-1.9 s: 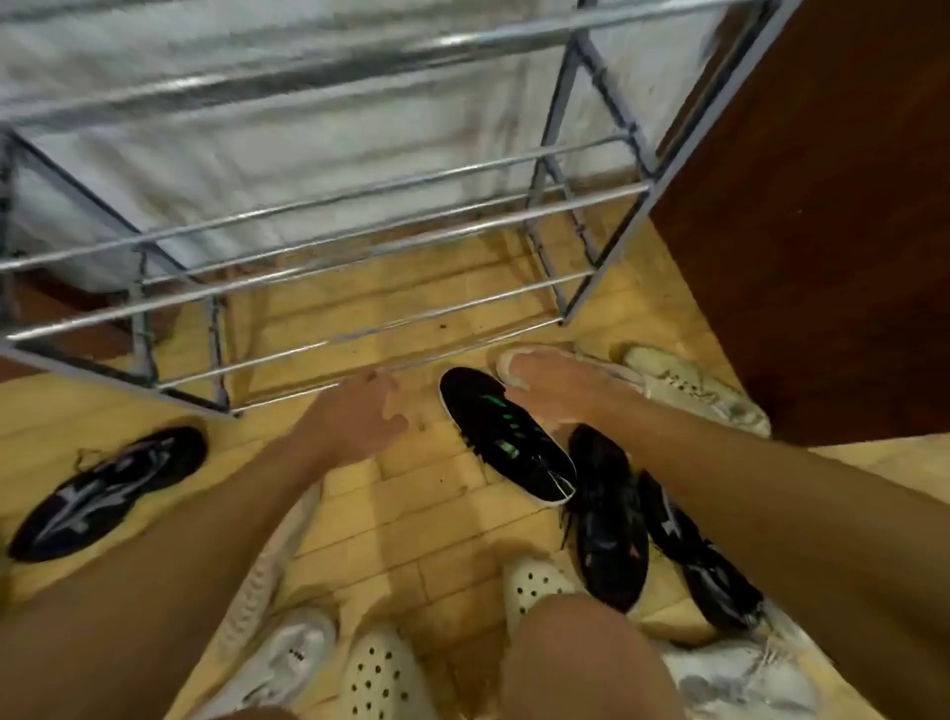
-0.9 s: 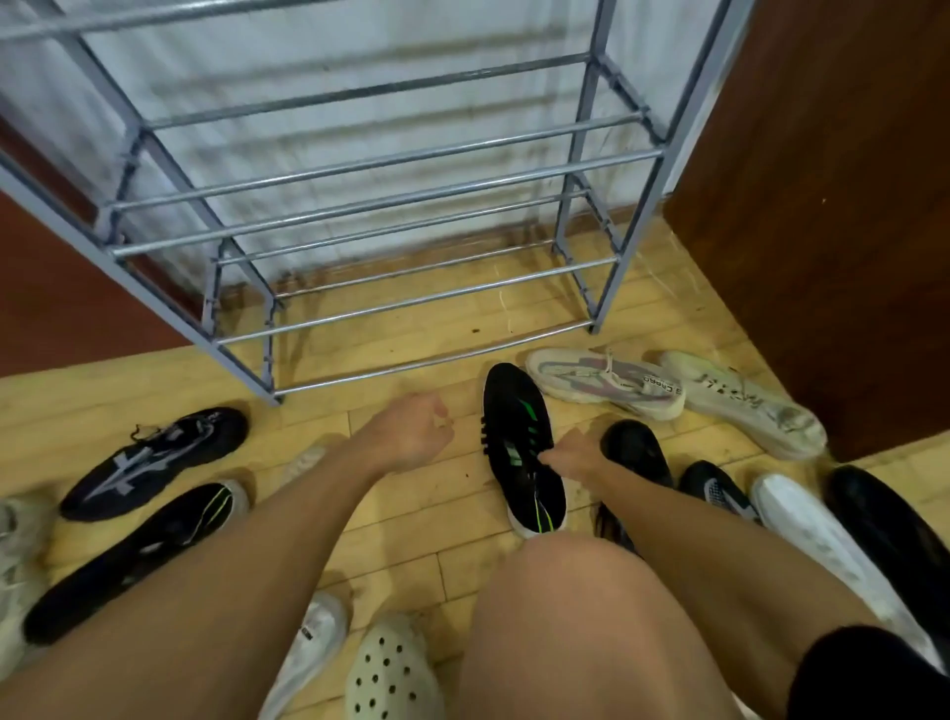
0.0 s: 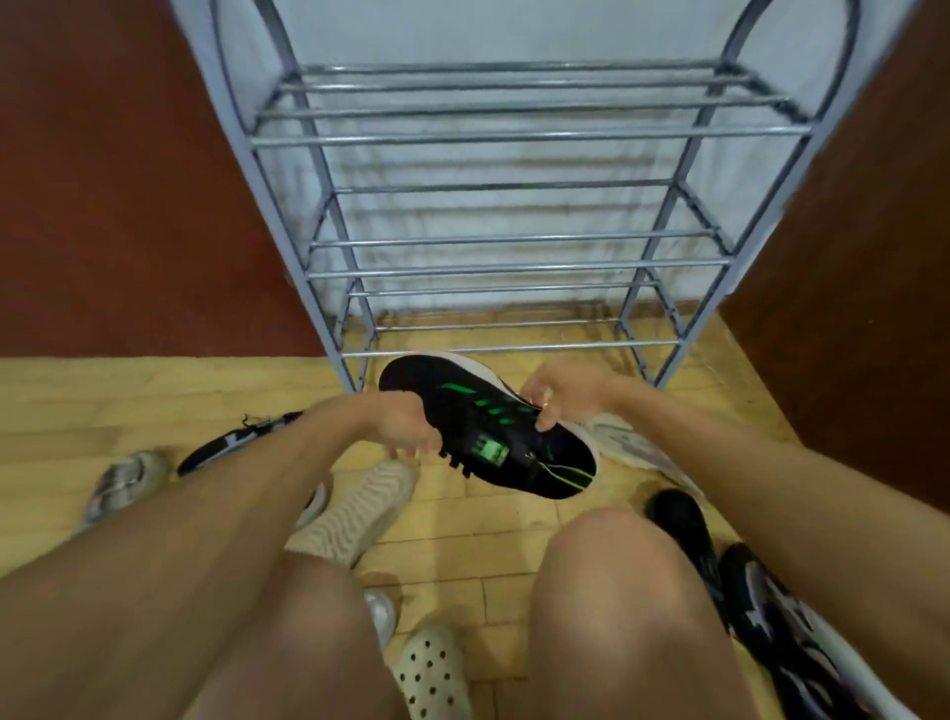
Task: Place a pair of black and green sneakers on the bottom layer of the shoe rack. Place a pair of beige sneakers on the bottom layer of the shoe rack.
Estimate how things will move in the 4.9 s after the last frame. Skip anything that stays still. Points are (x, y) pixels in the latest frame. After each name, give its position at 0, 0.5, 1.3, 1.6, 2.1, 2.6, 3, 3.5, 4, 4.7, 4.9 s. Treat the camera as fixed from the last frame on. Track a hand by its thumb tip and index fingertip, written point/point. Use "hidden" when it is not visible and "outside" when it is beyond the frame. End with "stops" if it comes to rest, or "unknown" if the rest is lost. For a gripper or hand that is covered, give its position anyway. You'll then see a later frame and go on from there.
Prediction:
black and green sneaker: (488, 425) (86, 389) (304, 472) (332, 473) (359, 456) (466, 440) (476, 387) (456, 358) (446, 360) (463, 375) (463, 375)
black and green sneaker: (315, 502) (315, 502) (315, 502) (315, 502) (207, 502) (340, 494) (402, 394) (406, 354) (398, 360) stops
beige sneaker with lime stripe: (356, 514) (356, 514) (356, 514) (356, 514) (356, 514) (356, 514) (356, 514) (356, 514) (356, 514) (356, 514) (334, 526)
left hand: (437, 440)/(429, 458) (91, 436)/(117, 418) (244, 534)/(257, 533) (275, 513)/(288, 517) (243, 516)/(251, 523) (327, 494)/(320, 499) (389, 418)/(383, 413) (386, 370)/(390, 372) (376, 396)/(385, 396) (340, 534)/(321, 518) (351, 515)/(339, 507)
right hand: (539, 430)/(529, 416) (99, 365)/(129, 339) (341, 483)/(345, 471) (358, 492)/(368, 475) (401, 453)/(413, 440) (502, 456)/(509, 450) (498, 421)/(501, 416) (468, 389)/(467, 381) (449, 395)/(452, 385) (392, 478)/(382, 476) (418, 475)/(417, 479)

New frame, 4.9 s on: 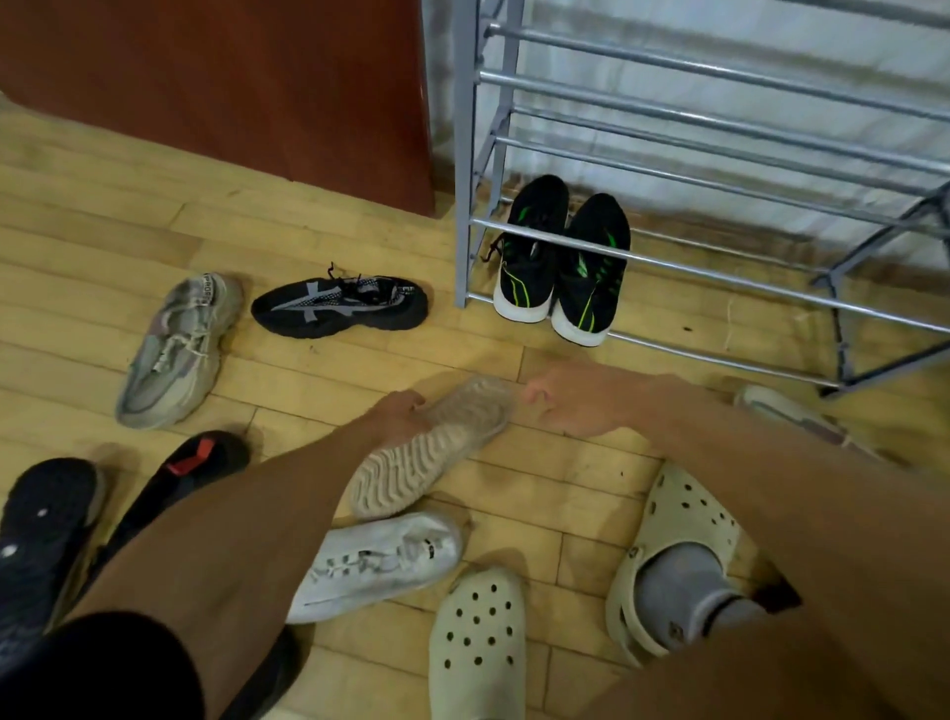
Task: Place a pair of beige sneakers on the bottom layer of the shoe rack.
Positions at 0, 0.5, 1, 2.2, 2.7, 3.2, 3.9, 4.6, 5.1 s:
beige sneaker with lime stripe: (433, 445) (433, 394) (349, 128) outside outside outside outside (868, 489) (791, 325)
beige sneaker with lime stripe: hidden hidden hidden outside outside outside outside outside (893, 338)
left hand: (437, 420)/(422, 403) (417, 398)/(434, 377) (139, 73)/outside outside outside outside outside (845, 513)/(812, 484) (760, 355)/(740, 333)
right hand: (545, 410)/(537, 411) (541, 384)/(557, 397) (387, 211)/(359, 225) outside outside outside outside outside (854, 377)/(866, 367)

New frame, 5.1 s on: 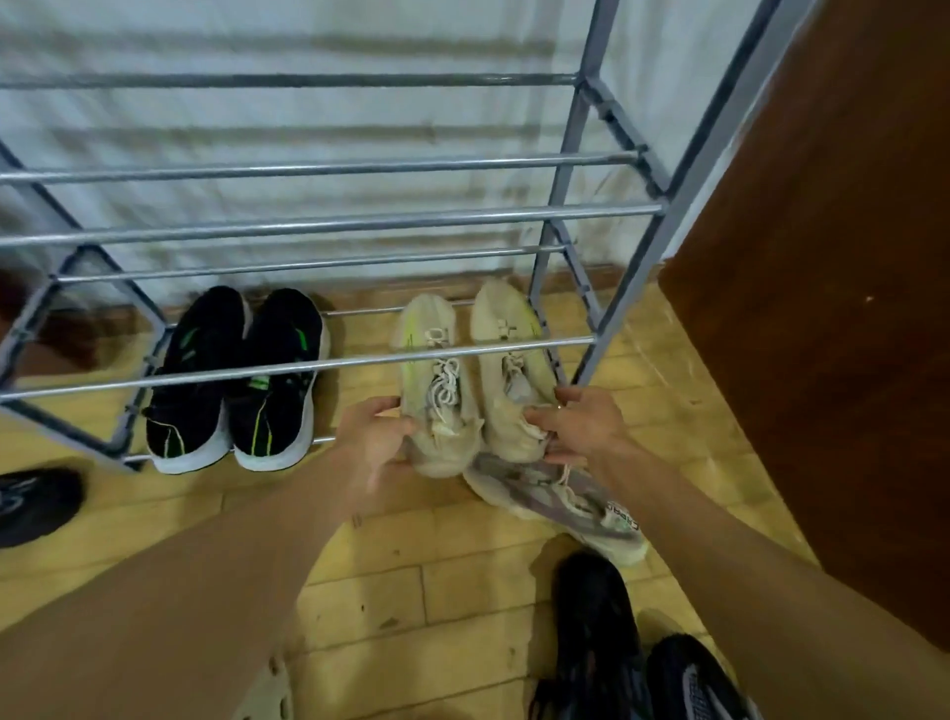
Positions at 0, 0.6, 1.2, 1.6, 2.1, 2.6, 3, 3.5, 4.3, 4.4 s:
beige sneaker with lime stripe: (438, 384) (455, 363) (452, 372) stops
beige sneaker with lime stripe: (514, 371) (512, 363) (516, 402) stops
cream sneaker with gray and pink panels: (557, 503) (557, 503) (554, 501) (560, 530) (680, 608) hidden hidden hidden outside outside
left hand: (424, 425)/(412, 403) (446, 398)/(450, 381) (476, 480)/(486, 475) (477, 514)/(493, 512) (420, 547)/(440, 575) unknown
right hand: (521, 413)/(546, 391) (541, 394)/(539, 392) (599, 520)/(615, 496) (612, 561)/(630, 535) (742, 490)/(735, 457) unknown

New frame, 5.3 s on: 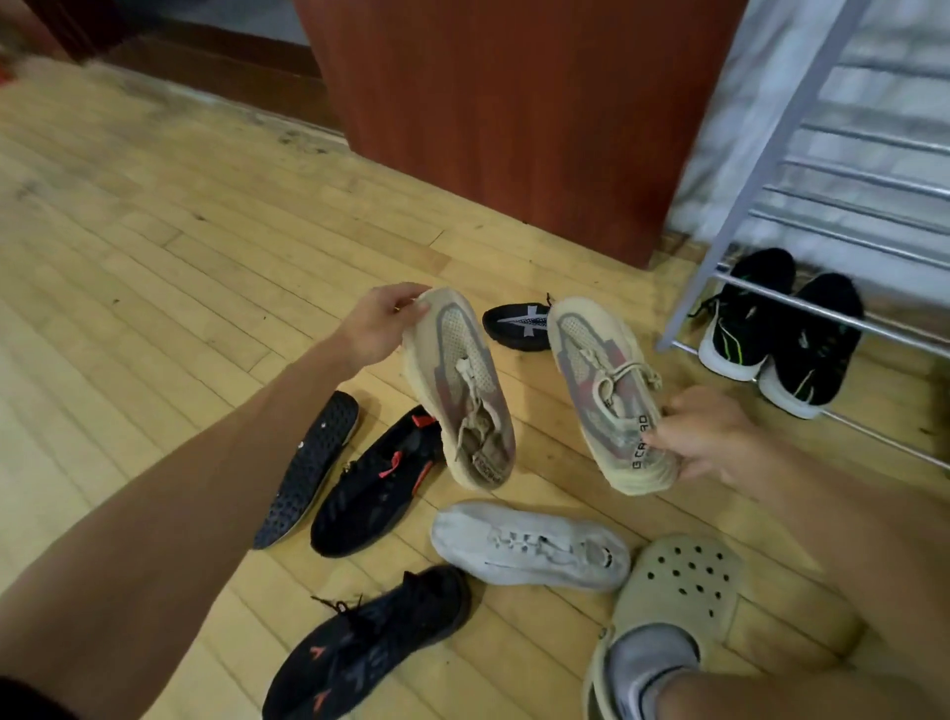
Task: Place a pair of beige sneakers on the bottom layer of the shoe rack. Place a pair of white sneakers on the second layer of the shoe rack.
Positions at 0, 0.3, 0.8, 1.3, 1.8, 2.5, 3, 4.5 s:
cream sneaker with gray and pink panels: (612, 393) (603, 464) (609, 491) (617, 500) (771, 454) outside (893, 269) (895, 255)
cream sneaker with gray and pink panels: (459, 387) (499, 481) (489, 486) (491, 487) (617, 395) (838, 267) (817, 240) (815, 233)
left hand: (425, 297)/(437, 294) (497, 416)/(482, 388) (494, 500)/(483, 516) (484, 545)/(478, 541) (587, 458)/(582, 447) (815, 306)/(794, 290) (795, 249)/(799, 258) (553, 603)/(556, 510)
right hand: (646, 438)/(648, 435) (642, 488)/(647, 488) (646, 521)/(646, 501) (664, 527)/(663, 529) (836, 496)/(862, 498) outside (926, 297)/(909, 305) (704, 501)/(645, 464)

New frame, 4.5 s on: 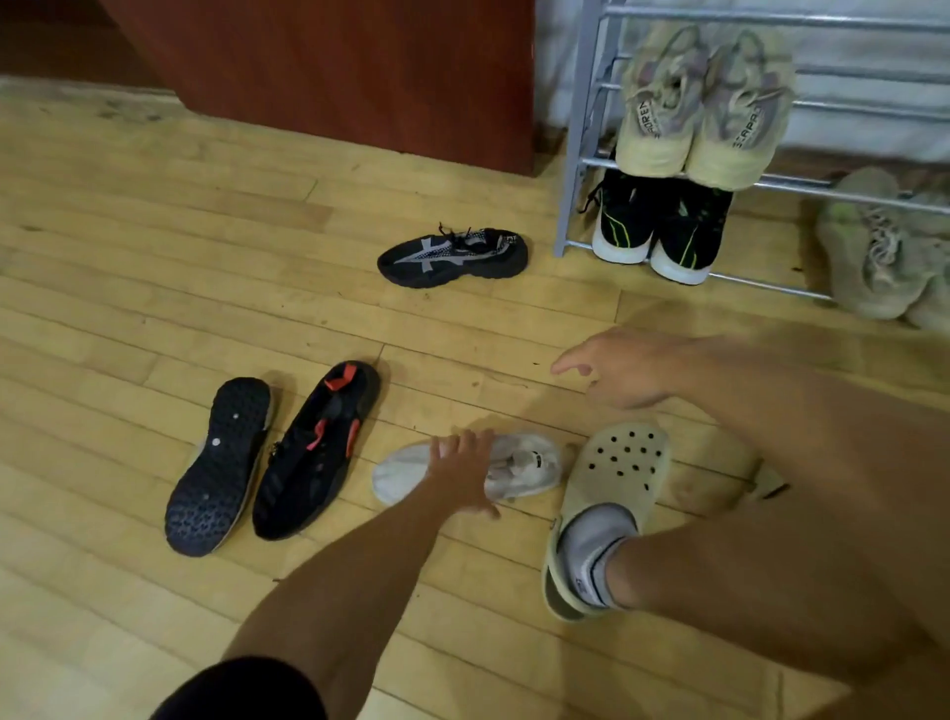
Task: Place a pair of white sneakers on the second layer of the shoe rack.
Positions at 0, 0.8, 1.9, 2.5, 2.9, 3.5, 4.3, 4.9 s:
white sneaker: (466, 469) (611, 54) hidden outside outside outside outside outside
left hand: (499, 513)/(487, 430) (526, 199)/(647, 25) unknown
right hand: (598, 381)/(543, 363) (666, 183)/(712, 158) unknown

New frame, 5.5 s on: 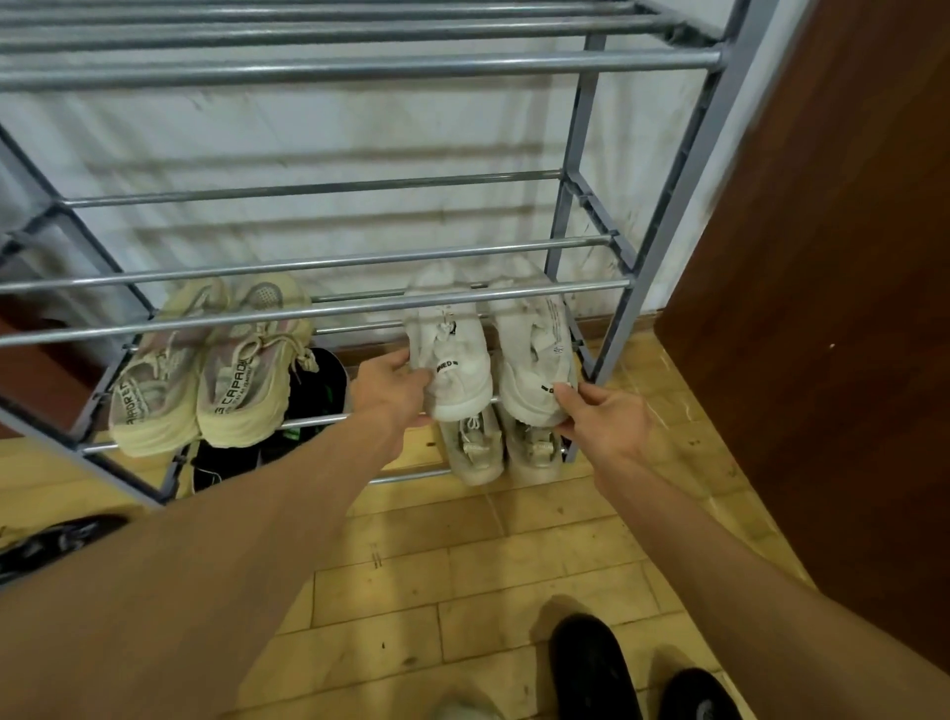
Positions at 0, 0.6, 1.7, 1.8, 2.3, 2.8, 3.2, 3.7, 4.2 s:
white sneaker: (531, 341) (537, 361) (537, 361) (537, 361) (537, 361) (537, 361) (537, 361) hidden hidden
left hand: (431, 371)/(421, 350) (475, 438)/(480, 440) outside outside outside unknown
right hand: (553, 383)/(552, 387) (615, 496)/(619, 473) outside outside unknown

